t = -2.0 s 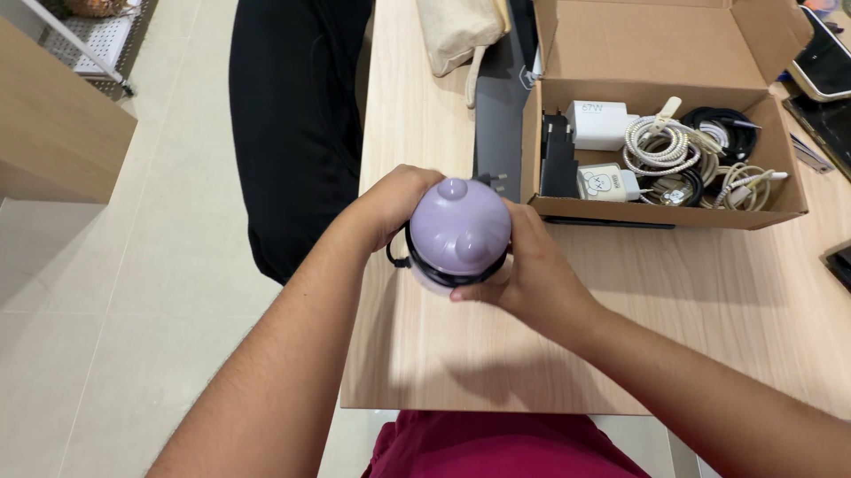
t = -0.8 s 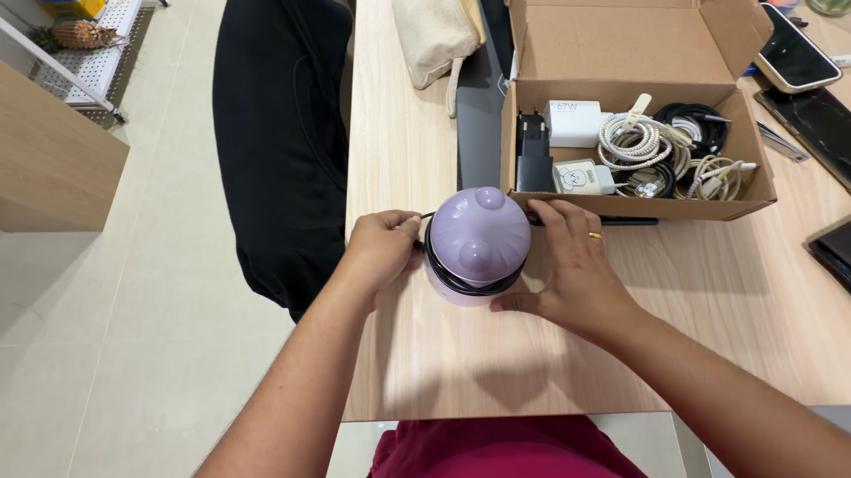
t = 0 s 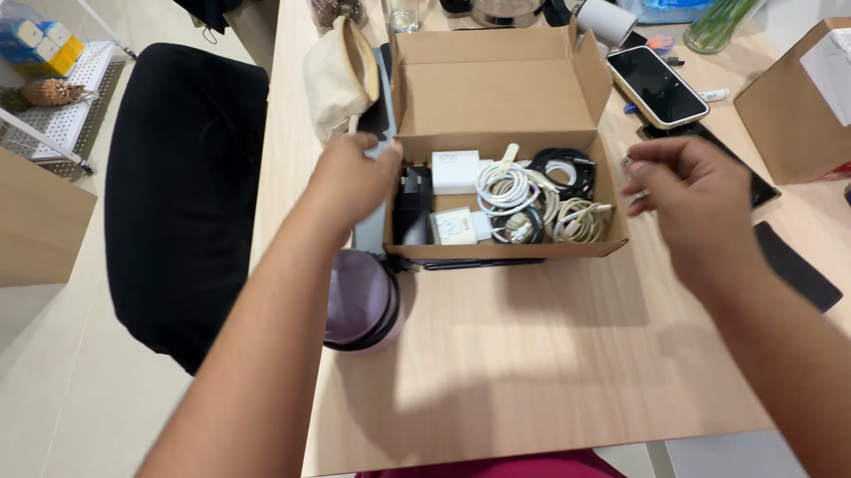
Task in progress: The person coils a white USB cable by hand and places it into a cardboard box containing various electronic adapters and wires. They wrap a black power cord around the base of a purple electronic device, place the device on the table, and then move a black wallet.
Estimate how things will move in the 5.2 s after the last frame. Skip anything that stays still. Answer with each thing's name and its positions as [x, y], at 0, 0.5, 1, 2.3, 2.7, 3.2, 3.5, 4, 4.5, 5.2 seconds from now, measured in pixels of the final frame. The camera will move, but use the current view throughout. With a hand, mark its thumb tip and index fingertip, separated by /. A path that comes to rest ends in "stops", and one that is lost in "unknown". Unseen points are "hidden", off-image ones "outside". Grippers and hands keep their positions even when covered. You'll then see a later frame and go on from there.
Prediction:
open cardboard box of chargers and cables: [499, 149] [512, 136] [518, 135] [509, 136] [511, 134] [513, 134] [510, 132] [511, 133] [505, 130] [505, 125]
left hand: [399, 145]/[376, 140] [399, 101]/[399, 120] [411, 90]/[417, 104] [402, 109]/[407, 124] [412, 168]/[413, 180] [402, 196]/[416, 188] [399, 197]/[413, 180] [408, 195]/[411, 194] [412, 177]/[402, 172] [425, 184]/[392, 160]
right hand: [638, 166]/[633, 156] [609, 126]/[592, 117] [612, 89]/[595, 92] [624, 131]/[612, 129] [612, 169]/[590, 188] [619, 163]/[598, 179] [619, 163]/[596, 181] [619, 167]/[595, 187] [617, 166]/[598, 186] [612, 165]/[594, 181]

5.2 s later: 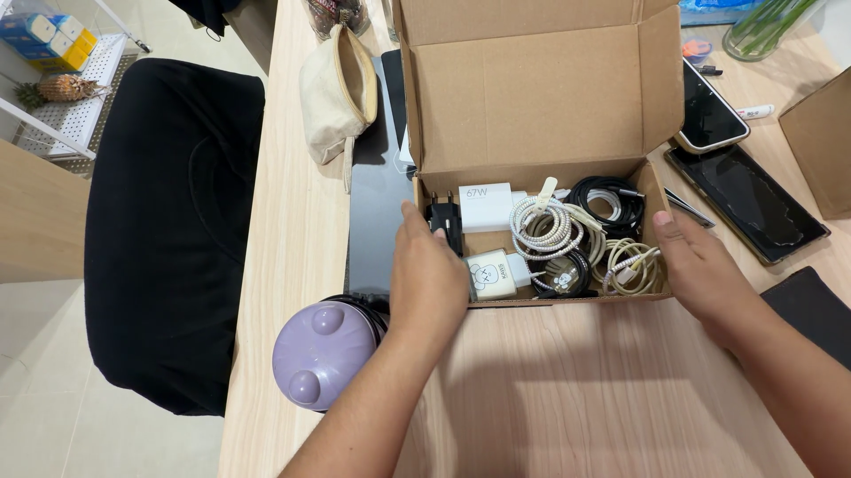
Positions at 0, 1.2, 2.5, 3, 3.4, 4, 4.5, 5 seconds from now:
left hand: [441, 235]/[404, 204] [524, 259]/[457, 190] [550, 338]/[518, 269] [548, 339]/[517, 270] [547, 340]/[518, 270] [546, 345]/[516, 276] [549, 340]/[517, 270] [534, 290]/[497, 224]
right hand: [659, 215]/[633, 224] [581, 262]/[609, 190] [546, 336]/[563, 265] [546, 336]/[563, 267] [548, 337]/[564, 269] [674, 239]/[695, 170] [685, 239]/[701, 171] [591, 294]/[604, 224]

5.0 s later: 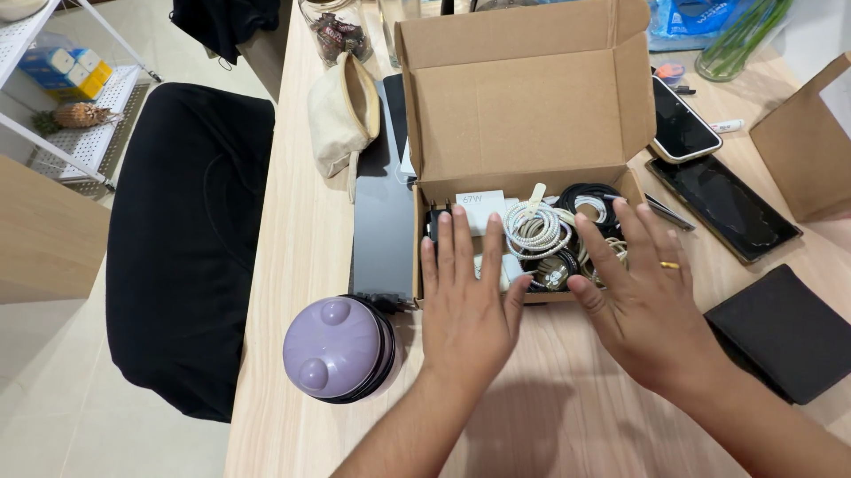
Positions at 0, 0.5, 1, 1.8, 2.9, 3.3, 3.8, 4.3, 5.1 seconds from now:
black wallet: [782, 332] [763, 328] [801, 282] [738, 125] [730, 127] stops
left hand: [525, 277]/[490, 217] [650, 302]/[670, 247] [707, 233]/[697, 207] [724, 176]/[717, 132] [416, 258]/[417, 245] [416, 265]/[418, 252] [504, 277]/[472, 224] [516, 292]/[477, 241] [511, 281]/[474, 232]
right hand: [576, 279]/[586, 216] [740, 358]/[813, 311] [839, 270]/[797, 275] [740, 149]/[715, 176] [633, 217]/[617, 231] [631, 218]/[618, 232] [584, 279]/[602, 225] [588, 286]/[602, 233] [583, 278]/[592, 227]

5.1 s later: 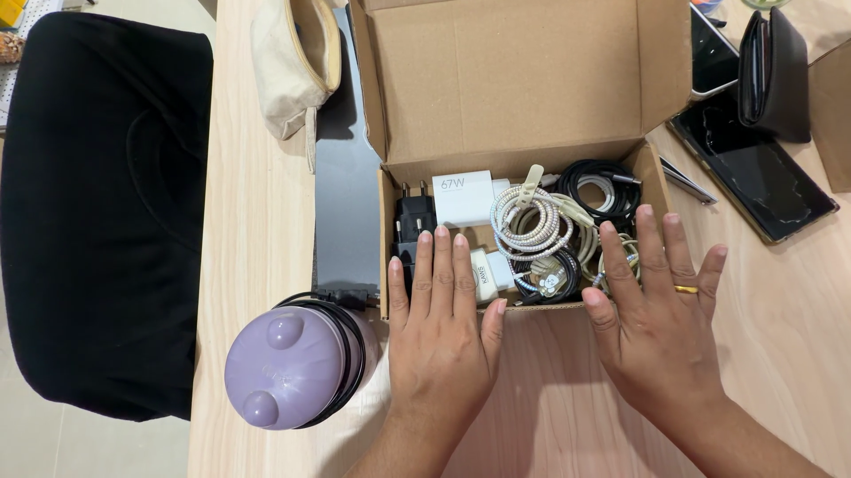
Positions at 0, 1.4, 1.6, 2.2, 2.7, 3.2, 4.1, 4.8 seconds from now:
left hand: [500, 302]/[454, 239] [551, 374]/[523, 303] [555, 377]/[523, 304] [553, 385]/[522, 311] [555, 388]/[523, 312] [554, 387]/[522, 312] [554, 385]/[523, 311] [488, 311]/[479, 291]
right hand: [590, 295]/[605, 228] [563, 369]/[566, 297] [560, 373]/[563, 301] [559, 375]/[563, 308] [559, 380]/[564, 310] [561, 383]/[565, 312] unknown

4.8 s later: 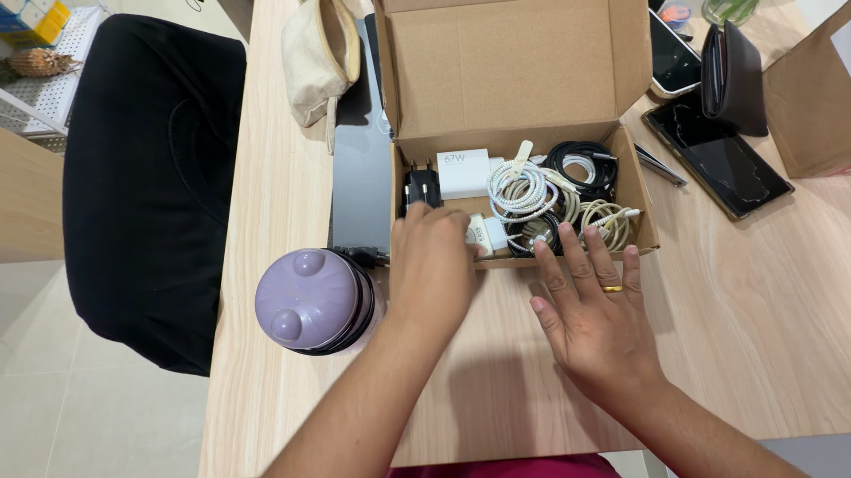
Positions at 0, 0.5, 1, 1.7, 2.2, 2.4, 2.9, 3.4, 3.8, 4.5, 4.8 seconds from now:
black power adapter: hidden hidden hidden hidden hidden [445, 223] [482, 190] [481, 191] [468, 191] [411, 154] [414, 156]
white charger with cartoon print: [483, 235] [483, 235] [483, 235] [483, 235] [483, 235] [483, 235] [483, 235] [483, 235] [483, 235] [466, 244] [449, 247]
left hand: [474, 248]/[467, 233] [463, 246]/[466, 228] [459, 224]/[438, 206] [417, 215]/[399, 198] [447, 245]/[424, 207] [452, 238]/[429, 215] [470, 206]/[469, 173] [473, 211]/[474, 183] [478, 196]/[469, 170] [412, 140]/[395, 145] [414, 141]/[397, 149]
right hand: [535, 304]/[539, 244] [533, 304]/[536, 246] [534, 303]/[537, 246] [534, 301]/[537, 243] [534, 299]/[539, 243] [535, 299]/[540, 242] [535, 299]/[537, 244] [535, 299]/[538, 247] [538, 299]/[543, 248] [505, 234]/[457, 212] [468, 238]/[450, 217]

